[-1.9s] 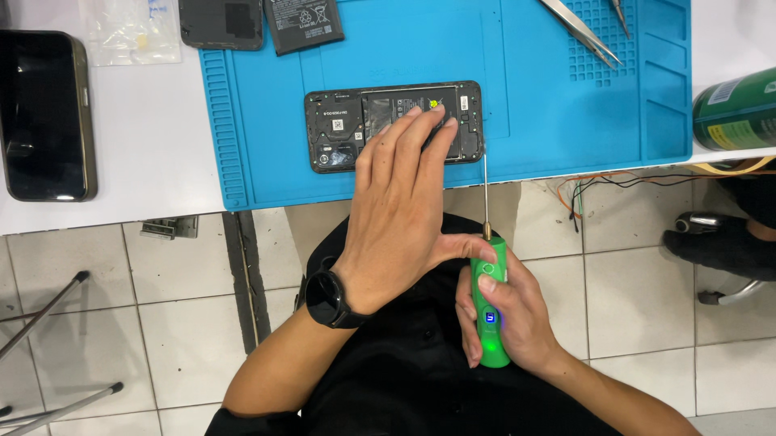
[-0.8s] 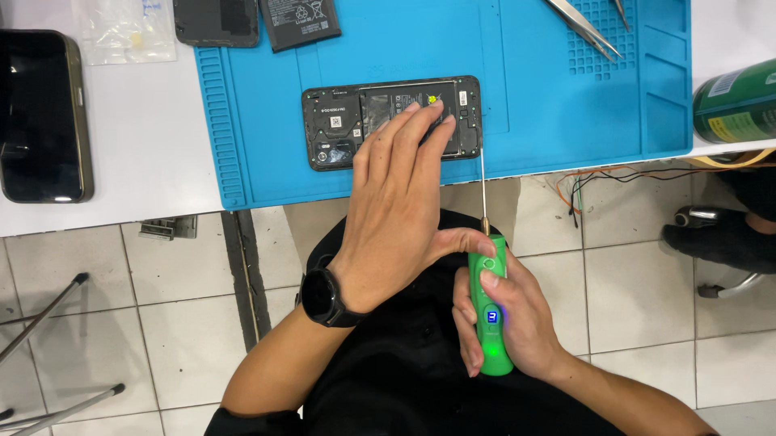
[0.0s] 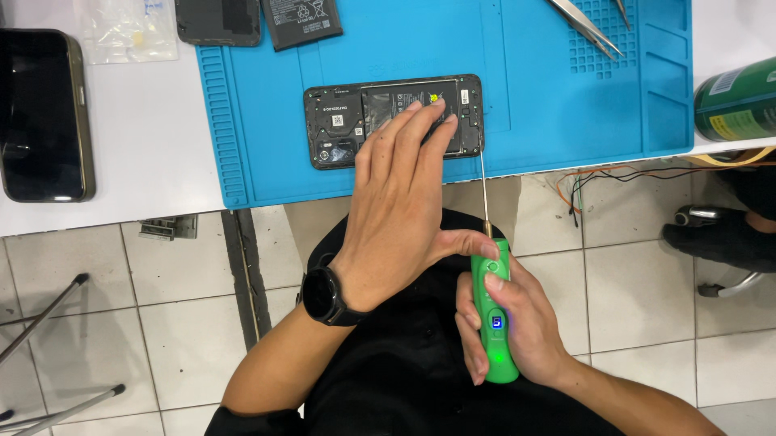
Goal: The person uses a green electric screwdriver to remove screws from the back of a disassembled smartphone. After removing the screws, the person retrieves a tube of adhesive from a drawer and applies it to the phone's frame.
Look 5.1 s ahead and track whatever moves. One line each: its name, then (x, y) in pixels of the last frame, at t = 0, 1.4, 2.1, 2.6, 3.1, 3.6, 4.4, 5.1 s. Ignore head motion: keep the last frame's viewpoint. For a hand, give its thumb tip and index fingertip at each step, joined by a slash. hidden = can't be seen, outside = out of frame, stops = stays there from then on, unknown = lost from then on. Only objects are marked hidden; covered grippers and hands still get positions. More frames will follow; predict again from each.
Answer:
green electric screwdriver: (492, 298) (491, 283) (493, 275) (495, 266) (497, 272) (498, 272) (498, 270) (499, 256)
left hand: (510, 255)/(451, 120) (510, 236)/(451, 118) (511, 223)/(451, 117) (508, 215)/(451, 114) (513, 222)/(452, 112) (514, 220)/(453, 112) (514, 222)/(452, 113) (511, 204)/(454, 110)
right hand: (480, 271)/(471, 305) (481, 254)/(466, 270) (484, 246)/(469, 257) (486, 237)/(470, 248) (487, 243)/(472, 254) (487, 243)/(473, 253) (486, 244)/(473, 252) (488, 224)/(478, 263)

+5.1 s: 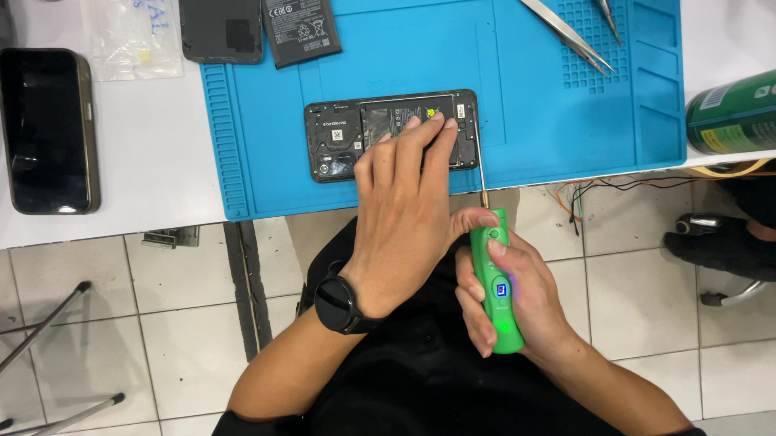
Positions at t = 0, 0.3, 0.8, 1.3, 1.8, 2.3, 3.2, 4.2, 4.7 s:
green electric screwdriver: (495, 269) (495, 280) (491, 281) (495, 305) (495, 294) (494, 279) (495, 279) (472, 304) (516, 267)
left hand: (506, 219)/(450, 127) (508, 230)/(450, 128) (505, 230)/(448, 127) (512, 263)/(449, 132) (511, 250)/(450, 130) (508, 234)/(450, 126) (504, 240)/(453, 129) (190, 234)/(215, 239) (241, 303)/(216, 298)
right hand: (484, 238)/(474, 276) (486, 250)/(472, 281) (483, 248)/(473, 292) (483, 277)/(473, 302) (484, 266)/(470, 274) (483, 254)/(471, 264) (484, 260)/(465, 253) (455, 340)/(439, 291) (493, 286)/(484, 236)

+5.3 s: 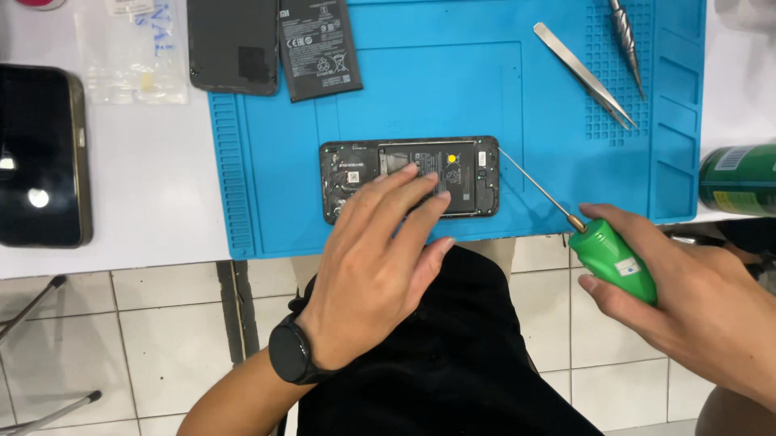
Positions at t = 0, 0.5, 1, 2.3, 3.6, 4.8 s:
green electric screwdriver: (609, 254) (603, 247) (609, 249) (604, 236) (582, 221) (589, 228)
left hand: (449, 233)/(441, 196) (512, 237)/(534, 198) (556, 265)/(582, 193) (560, 276)/(574, 182) (555, 265)/(549, 170) (561, 274)/(569, 176)
right hand: (590, 281)/(591, 209) (591, 276)/(582, 207) (594, 279)/(586, 209) (593, 268)/(578, 197) (570, 259)/(555, 187) (578, 262)/(568, 193)

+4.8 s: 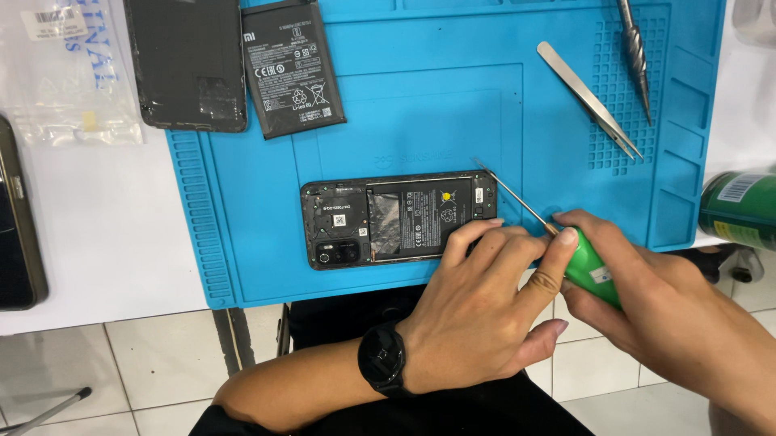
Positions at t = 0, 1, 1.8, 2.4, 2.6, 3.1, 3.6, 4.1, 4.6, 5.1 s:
green electric screwdriver: (586, 263) (495, 369) (600, 253) (651, 230) (644, 218) (599, 207) (609, 209) (569, 206) (553, 202) (533, 199)
left hand: (559, 324)/(573, 237) (405, 316)/(399, 310) (312, 341)/(299, 325) (435, 294)/(438, 259) (424, 289)/(443, 257) (423, 301)/(434, 266) (401, 295)/(394, 241) (392, 292)/(392, 244) stops
right hand: (574, 299)/(565, 223) (499, 406)/(444, 340) (577, 290)/(565, 212) (644, 258)/(613, 186) (637, 251)/(603, 176) (597, 240)/(561, 164) (605, 241)/(571, 161) (572, 237)/(540, 161) (560, 232)/(524, 158) (540, 233)/(506, 156)

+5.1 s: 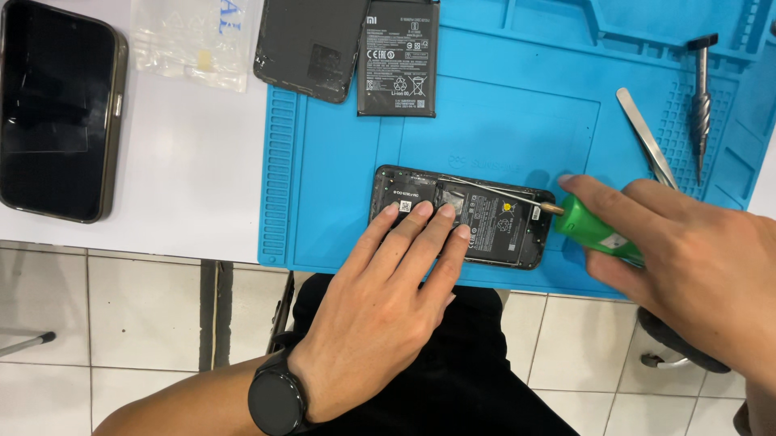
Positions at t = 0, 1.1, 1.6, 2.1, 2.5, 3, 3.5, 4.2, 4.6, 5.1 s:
green electric screwdriver: (590, 226) (557, 218) (565, 214) (557, 212) (587, 207) (616, 224) (712, 266) (630, 215) (560, 165) (524, 104)
left hand: (453, 277)/(466, 232) (452, 276)/(464, 231) (450, 274)/(464, 231) (438, 271)/(460, 231) (433, 268)/(460, 230) (447, 274)/(464, 232) (449, 285)/(470, 233) (446, 279)/(465, 233) (436, 279)/(447, 232) (441, 282)/(448, 232)
right hand: (590, 260)/(573, 182) (564, 253)/(544, 173) (567, 250)/(546, 170) (562, 244)/(537, 166) (587, 229)/(556, 160) (617, 254)/(586, 178) (708, 293)/(682, 216) (636, 247)/(603, 169) (576, 193)/(535, 130) (520, 75)/(513, 87)

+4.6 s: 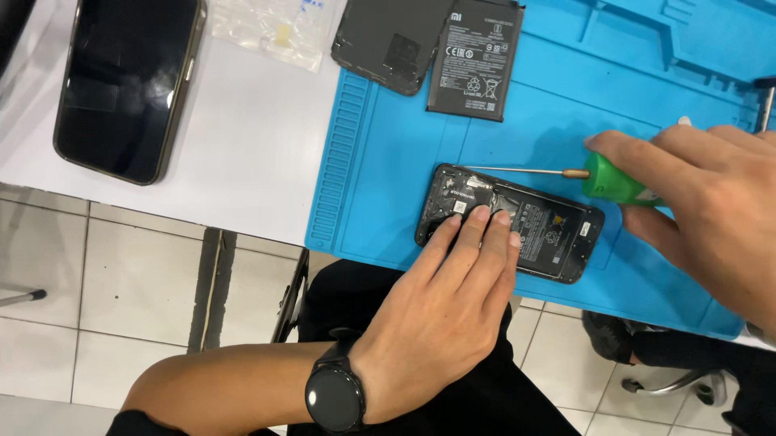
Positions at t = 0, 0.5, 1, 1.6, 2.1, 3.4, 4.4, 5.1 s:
green electric screwdriver: (618, 182) (604, 117) (590, 58) (547, 36) (522, 50) (531, 100) (567, 240) (571, 237)
left hand: (501, 281)/(515, 235) (503, 284)/(514, 235) (504, 290)/(512, 234) (501, 282)/(508, 234) (499, 282)/(505, 234) (503, 288)/(514, 234) (525, 308)/(539, 286) (526, 289)/(538, 233)
right hand: (629, 211)/(599, 144) (606, 88)/(595, 99) (621, 37)/(577, 62) (556, 13)/(532, 33) (536, 20)/(508, 49) (555, 55)/(525, 77) (564, 261)/(528, 188) (567, 261)/(536, 191)

